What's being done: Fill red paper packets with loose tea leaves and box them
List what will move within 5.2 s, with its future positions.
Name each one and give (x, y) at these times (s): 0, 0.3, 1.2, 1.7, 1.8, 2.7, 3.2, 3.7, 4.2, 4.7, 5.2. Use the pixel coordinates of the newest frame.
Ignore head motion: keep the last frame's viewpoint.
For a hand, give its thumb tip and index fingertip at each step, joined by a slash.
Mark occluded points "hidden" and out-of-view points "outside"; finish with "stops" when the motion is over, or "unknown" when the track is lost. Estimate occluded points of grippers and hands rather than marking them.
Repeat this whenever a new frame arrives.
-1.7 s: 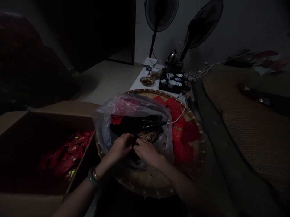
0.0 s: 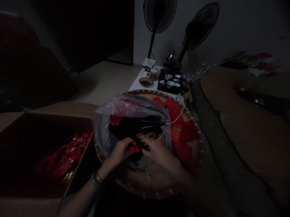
red paper packet: (134, 149) (138, 151) (140, 147) (138, 148) (136, 146) (138, 136) (144, 132) (148, 136) stops
left hand: (132, 149)/(136, 147) (142, 156)/(140, 152) (145, 160)/(141, 155) (145, 151)/(143, 149) (144, 148)/(142, 146) (145, 137)/(142, 135) (151, 135)/(148, 132) (156, 135)/(152, 133) stops
right hand: (143, 148)/(140, 144) (141, 148)/(141, 148) (134, 137)/(141, 141) (137, 135)/(140, 138) (144, 130)/(144, 127) (153, 128)/(148, 121) (156, 132)/(152, 123) (154, 128)/(152, 124) stops

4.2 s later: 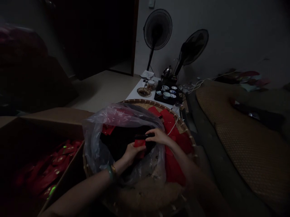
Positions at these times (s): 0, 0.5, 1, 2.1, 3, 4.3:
red paper packet: (140, 148) (140, 147) (140, 148) (134, 153) hidden hidden
left hand: (147, 146)/(144, 144) (147, 146)/(144, 144) (147, 146)/(144, 144) (140, 160)/(139, 157) (137, 163)/(138, 157) unknown
right hand: (146, 140)/(145, 135) (146, 139)/(145, 134) (145, 139)/(144, 135) (137, 145)/(137, 146) (105, 140)/(105, 132) (137, 131)/(136, 125)

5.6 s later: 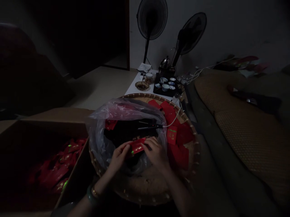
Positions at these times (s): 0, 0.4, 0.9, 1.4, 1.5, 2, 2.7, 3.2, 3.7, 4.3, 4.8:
red paper packet: (138, 146) (138, 149) (136, 155) (131, 147) (128, 144) (120, 140) (121, 140) (124, 144) (125, 147) (127, 145) hidden
handful of dark tea leaves: hidden hidden hidden hidden hidden hidden (135, 146) (141, 145) (142, 144) (135, 143) (135, 140)
left hand: (131, 146)/(133, 143) (129, 146)/(133, 145) (128, 147)/(132, 145) (129, 150)/(132, 141) (128, 147)/(129, 139) (123, 142)/(120, 135) (124, 143)/(120, 131) (127, 147)/(127, 137) (122, 145)/(125, 140) (128, 145)/(128, 138) (128, 143)/(129, 135)
right hand: (144, 143)/(142, 145) (139, 150)/(137, 148) (139, 151)/(133, 152) (141, 137)/(130, 143) (143, 135)/(135, 138) (134, 151)/(129, 144) (136, 150)/(132, 145) (143, 140)/(140, 139) (144, 138)/(140, 140) (133, 150)/(132, 140) (136, 146)/(131, 137)

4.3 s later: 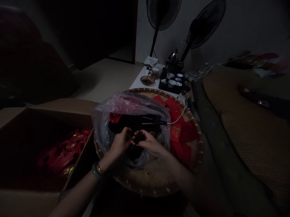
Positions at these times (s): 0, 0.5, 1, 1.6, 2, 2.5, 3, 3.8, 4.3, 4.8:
red paper packet: (130, 139) hidden hidden hidden hidden hidden hidden (135, 138) (139, 142) (142, 144)
left hand: (132, 139)/(132, 132) (132, 136)/(133, 129) (133, 137)/(134, 129) (132, 139)/(135, 130) (132, 140)/(134, 132) (131, 140)/(132, 133) (131, 139)/(132, 134) (135, 148)/(136, 138) (139, 149)/(139, 143) (137, 149)/(138, 153)
right hand: (137, 144)/(137, 134) (140, 140)/(136, 132) (141, 143)/(135, 140) (139, 142)/(136, 138) (138, 143)/(134, 137) (139, 143)/(135, 143) (138, 147)/(135, 141) (143, 138)/(143, 143) (143, 146)/(140, 145) (146, 138)/(142, 144)

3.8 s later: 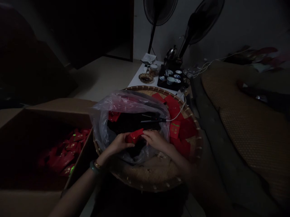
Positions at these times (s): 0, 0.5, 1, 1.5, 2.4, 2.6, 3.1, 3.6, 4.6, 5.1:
red paper packet: (134, 136) (138, 139) (141, 141) (135, 143) (139, 145) (140, 145) (139, 143) (139, 142) (136, 132) (141, 126)
left hand: (135, 146)/(135, 136) (139, 147)/(139, 141) (136, 147)/(137, 151) (140, 147)/(140, 145) (141, 150)/(143, 145) (142, 150)/(143, 143) (143, 148)/(144, 143) (144, 145)/(143, 141) (143, 132)/(140, 131) (147, 129)/(144, 127)
right hand: (142, 136)/(142, 140) (143, 143)/(139, 143) (145, 136)/(142, 142) (145, 149)/(139, 143) (146, 152)/(147, 151) (146, 151)/(147, 151) (145, 144)/(145, 142) (136, 136)/(138, 137) (150, 124)/(148, 114) (149, 124)/(146, 116)

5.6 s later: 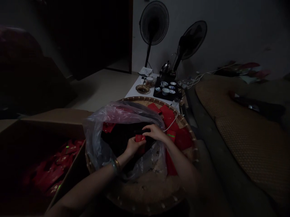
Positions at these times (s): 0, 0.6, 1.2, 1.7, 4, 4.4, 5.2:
red paper packet: hidden hidden hidden hidden (107, 127) (109, 128) (113, 129)
black corded heat sealer: (146, 133) (146, 132) (146, 132) (148, 126) (148, 129) stops
right hand: (143, 134)/(141, 130) (143, 135)/(142, 129) (143, 134)/(142, 130) (144, 129)/(143, 122) (144, 136)/(140, 142) (143, 137)/(139, 142) (140, 139)/(136, 144)

